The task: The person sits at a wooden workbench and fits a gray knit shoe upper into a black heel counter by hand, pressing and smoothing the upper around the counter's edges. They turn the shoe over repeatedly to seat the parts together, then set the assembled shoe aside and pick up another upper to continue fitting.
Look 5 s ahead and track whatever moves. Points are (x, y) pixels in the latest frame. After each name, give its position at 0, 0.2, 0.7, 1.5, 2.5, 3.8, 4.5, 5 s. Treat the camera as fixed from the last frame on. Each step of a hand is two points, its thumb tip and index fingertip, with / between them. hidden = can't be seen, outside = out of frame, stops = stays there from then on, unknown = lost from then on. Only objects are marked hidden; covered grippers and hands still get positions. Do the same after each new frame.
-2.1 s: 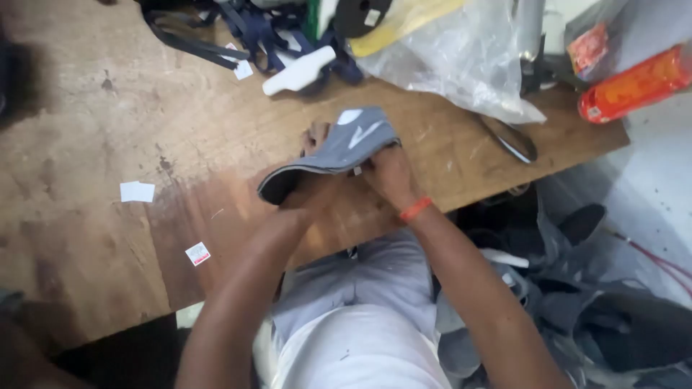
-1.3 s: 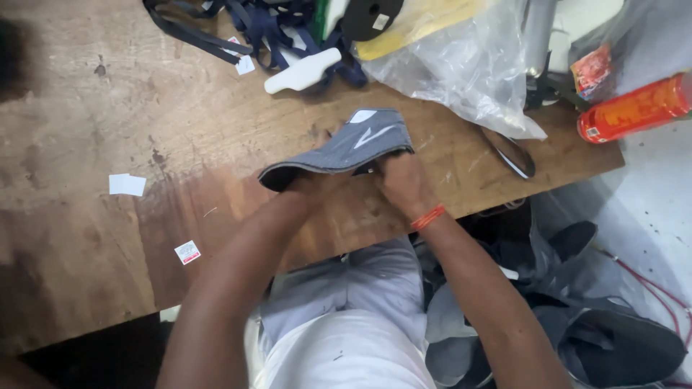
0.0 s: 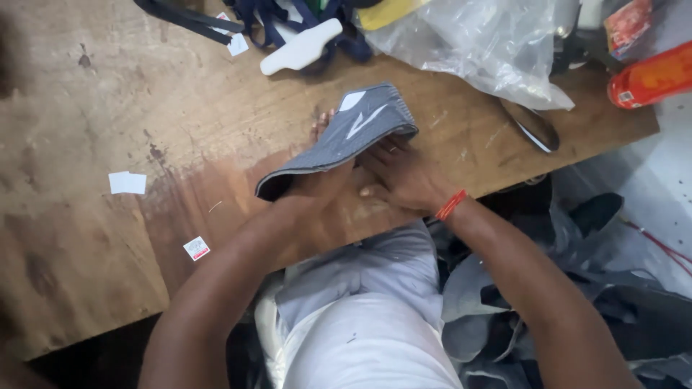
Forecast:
gray knit shoe upper: (346, 136) (345, 138) (354, 141) (345, 139) (356, 137) (380, 124) (379, 130) (385, 134)
left hand: (350, 150)/(343, 116) (354, 159)/(349, 125) (382, 218)/(379, 184) (375, 193)/(377, 157) (345, 159)/(345, 129) (347, 158)/(346, 141) (339, 173)/(359, 148) (363, 183)/(367, 152)
right hand: (364, 194)/(361, 153) (377, 183)/(363, 149) (358, 156)/(354, 139) (379, 172)/(366, 156) (350, 170)/(339, 151) (372, 138)/(368, 110) (371, 132)/(374, 112) (384, 144)/(381, 122)

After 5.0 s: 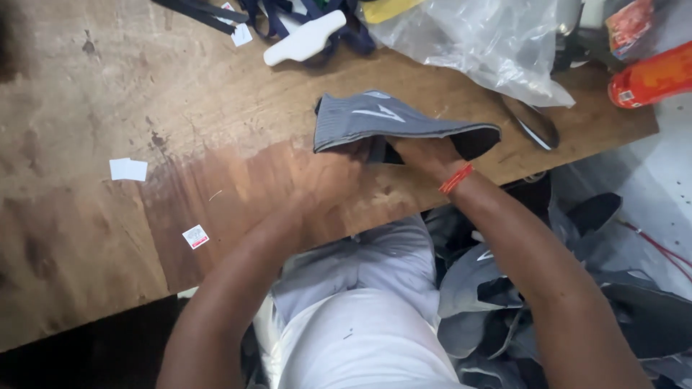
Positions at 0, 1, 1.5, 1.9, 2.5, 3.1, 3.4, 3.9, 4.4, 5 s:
gray knit shoe upper: hidden hidden hidden hidden hidden hidden outside outside (384, 157) (361, 128)
left hand: (364, 170)/(369, 140) (381, 184)/(380, 134) (382, 216)/(368, 166) (395, 214)/(383, 151) (329, 131)/(338, 80) (458, 92)/(466, 57) (433, 48)/(436, 10) (299, 72)/(275, 24) (337, 180)/(342, 134) (375, 214)/(393, 187)
right hand: (386, 132)/(383, 111) (388, 189)/(372, 186) (363, 150)/(351, 130) (388, 134)/(375, 115) (348, 180)/(338, 150) (336, 171)/(333, 147) (340, 176)/(334, 147) (346, 185)/(345, 162) (405, 227)/(420, 174) (515, 130)/(502, 124)

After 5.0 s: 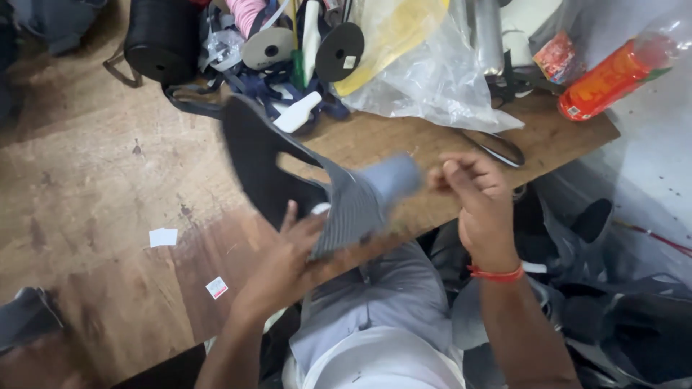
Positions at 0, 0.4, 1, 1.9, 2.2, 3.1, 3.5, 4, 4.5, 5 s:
gray knit shoe upper: (319, 189) (332, 159) (350, 157) (362, 141) (343, 152) (352, 174) (360, 177) (344, 173) (342, 171) (340, 178)
left hand: (339, 258)/(352, 234) (351, 213)/(330, 174) (341, 162)/(338, 154) (354, 202)/(347, 178) (352, 196)/(347, 173) (358, 215)/(356, 204) (354, 183)/(354, 177) (331, 207)/(339, 193) (339, 185)/(344, 181) (330, 188)/(336, 179)
right hand: (447, 174)/(439, 170) (353, 193)/(332, 169) (358, 184)/(369, 170) (365, 161)/(370, 161) (339, 178)/(342, 184) (353, 179)/(343, 157) (355, 194)/(345, 174) (361, 201)/(354, 175) (357, 200)/(346, 175) (357, 199)/(351, 178)

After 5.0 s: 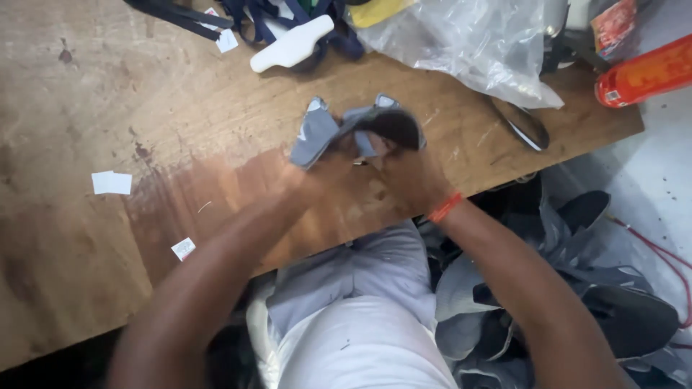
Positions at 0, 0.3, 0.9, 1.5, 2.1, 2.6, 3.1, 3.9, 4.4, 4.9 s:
gray knit shoe upper: (359, 128) (352, 155) (358, 131) (386, 131) (321, 125) (328, 132) (337, 127) (341, 138) (339, 149) (345, 138)
left hand: (347, 140)/(354, 128) (333, 148)/(340, 131) (362, 176)/(366, 160) (339, 151)/(345, 123) (326, 139)/(327, 124) (345, 127)/(346, 105) (355, 112)/(352, 96) (334, 149)/(336, 126) (341, 205)/(340, 193) (368, 192)/(365, 172)
right hand: (375, 156)/(370, 129) (385, 168)/(367, 131) (361, 150)/(353, 129) (349, 164)/(344, 124) (359, 145)/(353, 131) (376, 161)/(370, 135) (383, 159)/(376, 140) (361, 193)/(359, 155) (346, 171)/(337, 148) (371, 167)/(363, 146)

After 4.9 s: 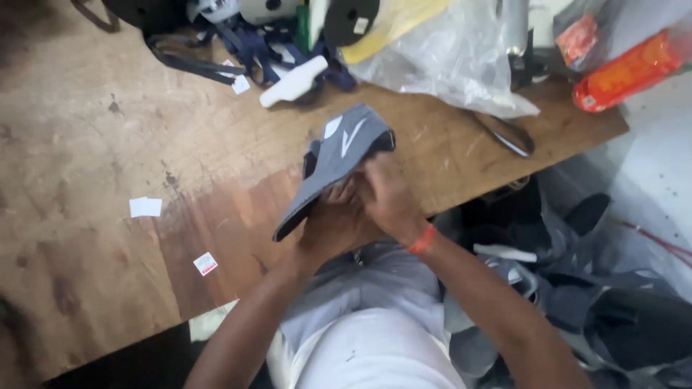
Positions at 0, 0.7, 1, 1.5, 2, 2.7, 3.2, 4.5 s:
gray knit shoe upper: (337, 160) (335, 147) (376, 141) (383, 138) (381, 140) (385, 139) (382, 147) (382, 140)
left hand: (363, 207)/(359, 189) (335, 164)/(336, 147) (341, 154)/(342, 145) (346, 148)/(345, 140) (341, 180)/(348, 153) (353, 195)/(347, 203) (362, 197)/(359, 162) (387, 229)/(371, 170)
right hand: (361, 183)/(351, 165) (333, 199)/(318, 176) (357, 153)/(353, 142) (350, 166)/(361, 136) (362, 148)/(364, 125) (373, 148)/(369, 122) (376, 154)/(365, 138) (374, 154)/(366, 141)

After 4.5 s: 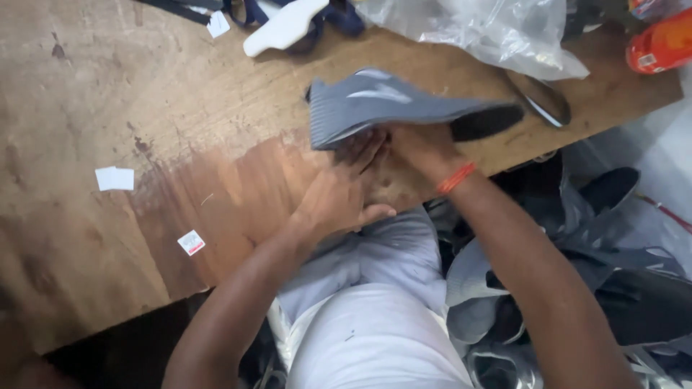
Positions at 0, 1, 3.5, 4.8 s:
gray knit shoe upper: (395, 108) (450, 86) hidden hidden
gray knit shoe upper: hidden hidden outside (413, 217)
black-lined shoe upper with white padding: hidden hidden outside (171, 66)
left hand: (395, 213)/(381, 144) (379, 79)/(388, 41) outside (341, 221)/(342, 213)
right hand: (383, 122)/(374, 106) (347, 180)/(348, 174) unknown

